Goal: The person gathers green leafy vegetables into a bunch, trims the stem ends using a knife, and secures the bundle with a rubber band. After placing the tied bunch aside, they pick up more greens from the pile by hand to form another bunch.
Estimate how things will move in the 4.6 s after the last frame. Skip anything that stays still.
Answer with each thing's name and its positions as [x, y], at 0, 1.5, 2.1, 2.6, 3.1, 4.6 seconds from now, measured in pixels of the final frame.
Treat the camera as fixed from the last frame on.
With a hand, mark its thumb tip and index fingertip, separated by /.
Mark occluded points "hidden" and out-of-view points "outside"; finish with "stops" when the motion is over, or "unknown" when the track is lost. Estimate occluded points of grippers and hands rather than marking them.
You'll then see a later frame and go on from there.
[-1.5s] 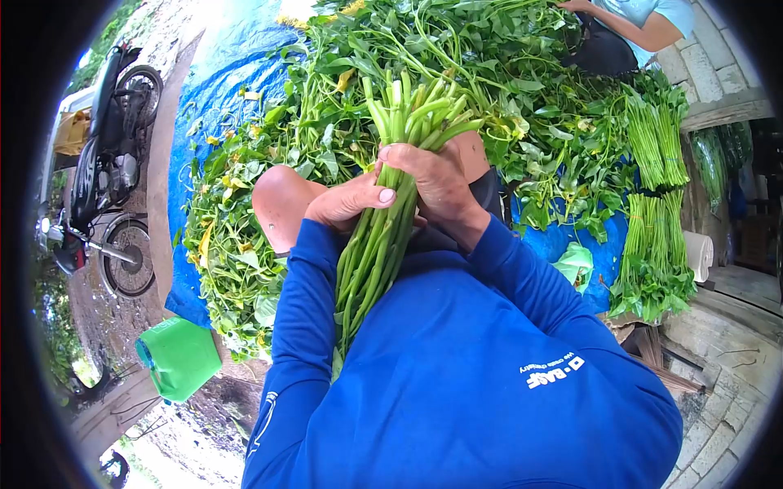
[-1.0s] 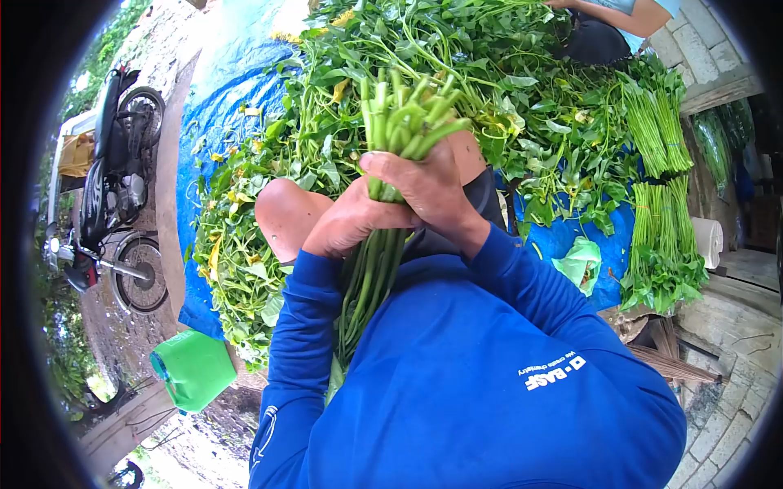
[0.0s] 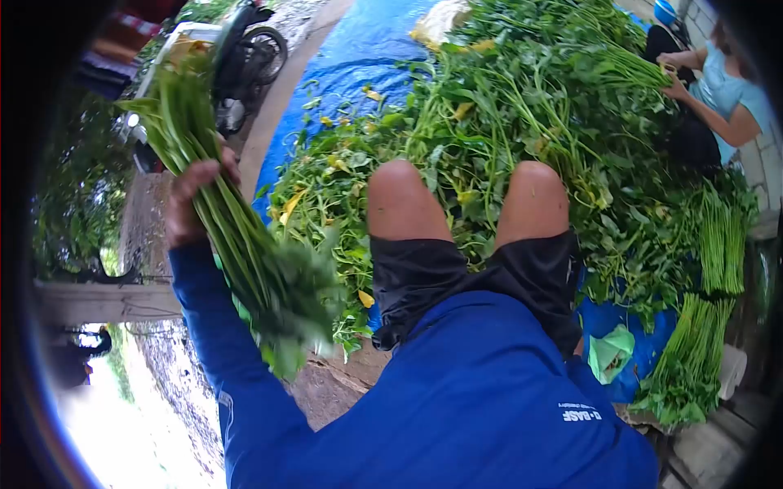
thick bunch of water spinach: [232, 220] [328, 277] [348, 284] [362, 286] [491, 282] [458, 243]
curved knife with red-tipped handle: hidden [457, 179] [467, 124] [583, 305] [552, 353] [552, 353]
left hand: [209, 163]/[227, 146] [329, 272]/[358, 242] [375, 256]/[377, 224] [373, 281]/[395, 253] [529, 284]/[543, 259] [484, 227]/[493, 219]
right hand: [572, 329]/[574, 330] [451, 192]/[431, 171] [451, 150]/[432, 133] [577, 314]/[584, 310] [608, 266]/[609, 259] [476, 189]/[484, 155]

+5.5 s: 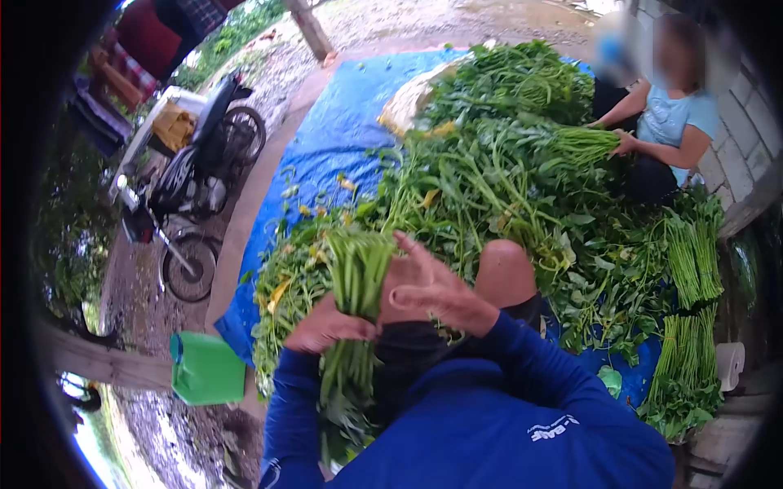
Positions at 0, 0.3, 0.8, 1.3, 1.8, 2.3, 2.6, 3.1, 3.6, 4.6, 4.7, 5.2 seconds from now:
thick bunch of water spinach: [351, 336] [328, 350] [183, 280] [423, 349] [494, 337] [511, 330] [488, 329] [482, 348] [467, 342] [475, 328] [479, 330] [484, 327]
red rubber band: hidden hidden hidden hidden hidden [617, 402] [635, 360] [534, 303] hidden hidden hidden hidden
left hand: [372, 331]/[379, 305] [339, 339]/[348, 307] [127, 259]/[127, 230] [435, 355]/[430, 327] [498, 350]/[496, 333] [509, 347]/[513, 334] [494, 348]/[497, 337] [485, 373]/[493, 355] [479, 362]/[484, 340] [470, 262]/[506, 288] [469, 265]/[501, 292] [484, 287]/[470, 297]
right hand: [394, 286]/[391, 240] [469, 301]/[461, 288] [584, 312]/[583, 309] [558, 388]/[555, 390] [613, 390]/[612, 391] [622, 400]/[623, 401] [633, 366]/[634, 357] [537, 308]/[529, 310] [580, 232]/[585, 219] [481, 310]/[479, 288] [482, 314]/[481, 288] [488, 314]/[495, 288]

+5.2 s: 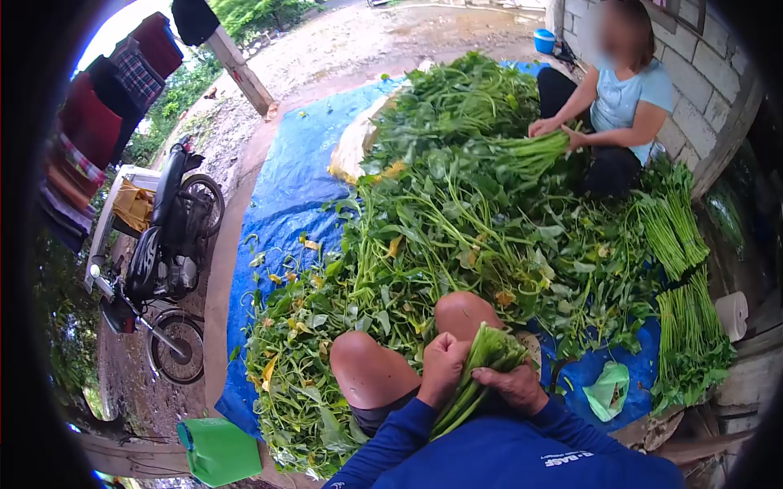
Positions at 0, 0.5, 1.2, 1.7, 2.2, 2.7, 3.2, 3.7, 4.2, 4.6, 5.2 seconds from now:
thick bunch of water spinach: [475, 381] [487, 384] [469, 376] [488, 400] [456, 385] [462, 389] [468, 387] [473, 387] [474, 385] [472, 385] [424, 396]
red rubber band: hidden [510, 333] [477, 382] [476, 384] [463, 372] [470, 374] [470, 373] [478, 375] [480, 380] [465, 380] [435, 379]
left hand: [466, 340]/[455, 354] [482, 332]/[493, 352] [451, 363]/[453, 351] [467, 349]/[484, 376] [471, 397]/[475, 377] [476, 402]/[479, 380] [473, 377]/[476, 378] [487, 371]/[484, 372] [487, 358]/[489, 359] [493, 365]/[492, 358] [417, 370]/[431, 358]
right hand: [475, 373]/[477, 344] [548, 350]/[521, 337] [507, 388]/[501, 376] [517, 326]/[494, 358] [519, 341]/[513, 333] [490, 349]/[481, 335] [506, 352]/[500, 346] [507, 347]/[498, 320] [508, 346]/[503, 332] [508, 349]/[516, 343] [424, 362]/[410, 348]

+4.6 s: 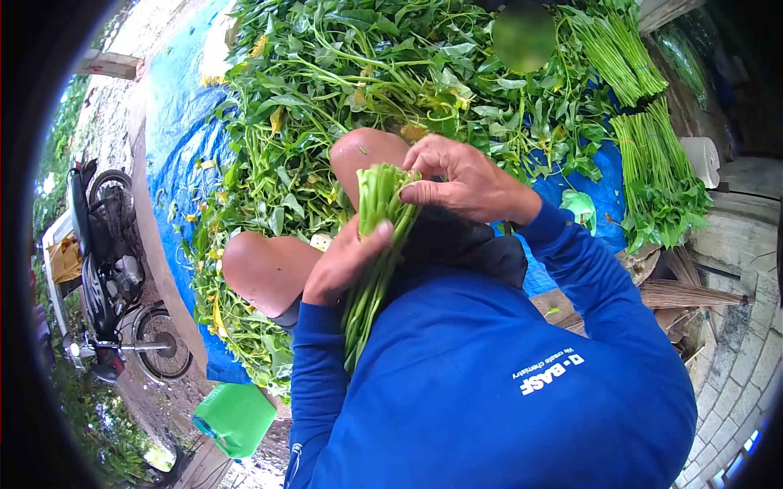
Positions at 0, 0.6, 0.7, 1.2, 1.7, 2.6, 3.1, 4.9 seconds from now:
thick bunch of water spinach: [377, 259] [326, 276] [306, 283] [255, 385] [291, 306] [264, 334] [88, 370] hidden
red rubber band: [362, 257] [307, 274] [273, 284] [200, 379] [238, 319] [204, 346] hidden hidden
left hand: [394, 225]/[400, 212] [274, 273]/[310, 242] [252, 306]/[255, 245] [241, 437]/[237, 364] [294, 345]/[265, 291] [249, 369]/[221, 329] unknown
right hand: [408, 197]/[421, 185] [268, 263]/[253, 248] [234, 267]/[222, 256] [212, 383]/[180, 341] [190, 308]/[173, 242] [155, 267]/[173, 202] [73, 290]/[66, 239] unknown

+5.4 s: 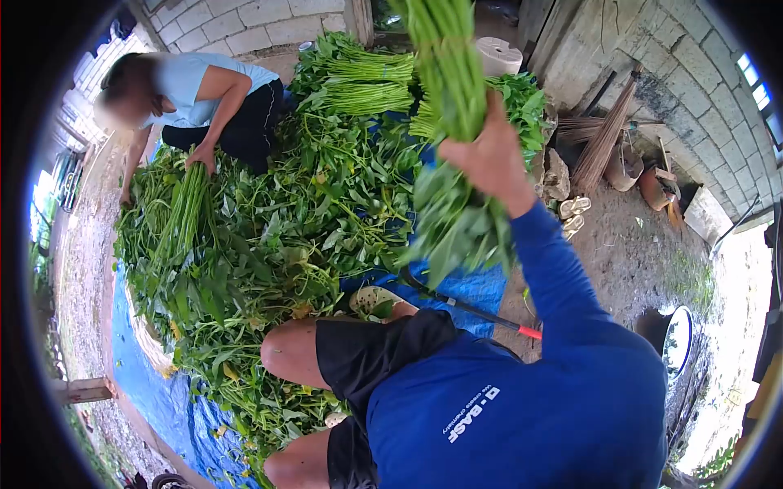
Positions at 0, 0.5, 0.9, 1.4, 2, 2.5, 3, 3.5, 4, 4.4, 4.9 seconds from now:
thick bunch of water spinach: [459, 128] [491, 93] [482, 97] stops
small bunch of leafy stems: hidden hidden hidden hidden [229, 309] [189, 343] [211, 424] [204, 424] [240, 433] [237, 431] [230, 446]
right hand: [449, 141]/[474, 88] [502, 125]/[506, 116] [483, 352]/[485, 347] [245, 252]/[245, 240] [222, 304]/[225, 300] [187, 346]/[190, 343] [212, 413]/[209, 405] [206, 428]/[205, 422] [233, 419]/[244, 425] [246, 429]/[251, 429] [272, 429]/[281, 435]

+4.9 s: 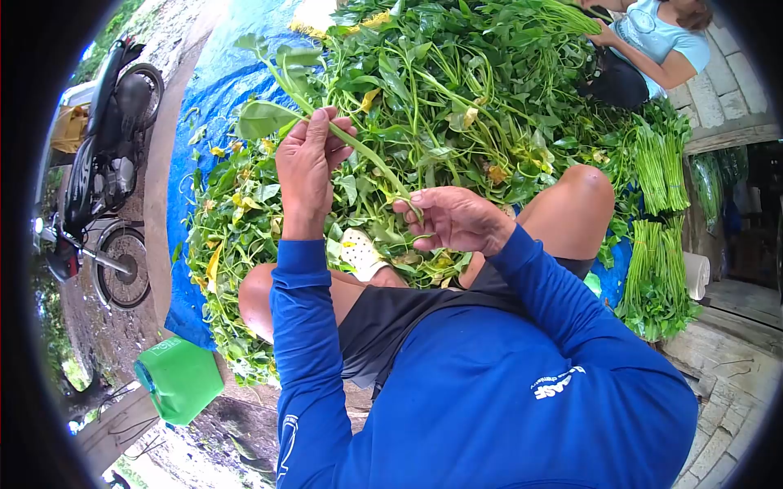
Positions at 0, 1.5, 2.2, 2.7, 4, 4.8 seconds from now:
small bunch of leafy stems: [340, 134] [217, 166] [255, 138] [281, 135] [362, 129] [304, 154]
left hand: [318, 110]/[335, 112] [191, 149]/[203, 141] [251, 127]/[267, 128] [283, 133]/[296, 126] [362, 143]/[377, 146] [293, 124]/[311, 137]
right hand: [413, 197]/[399, 209] [350, 277]/[340, 268] [410, 86]/[415, 83] [410, 109]/[414, 84] [387, 134]/[384, 133] [462, 110]/[458, 113]

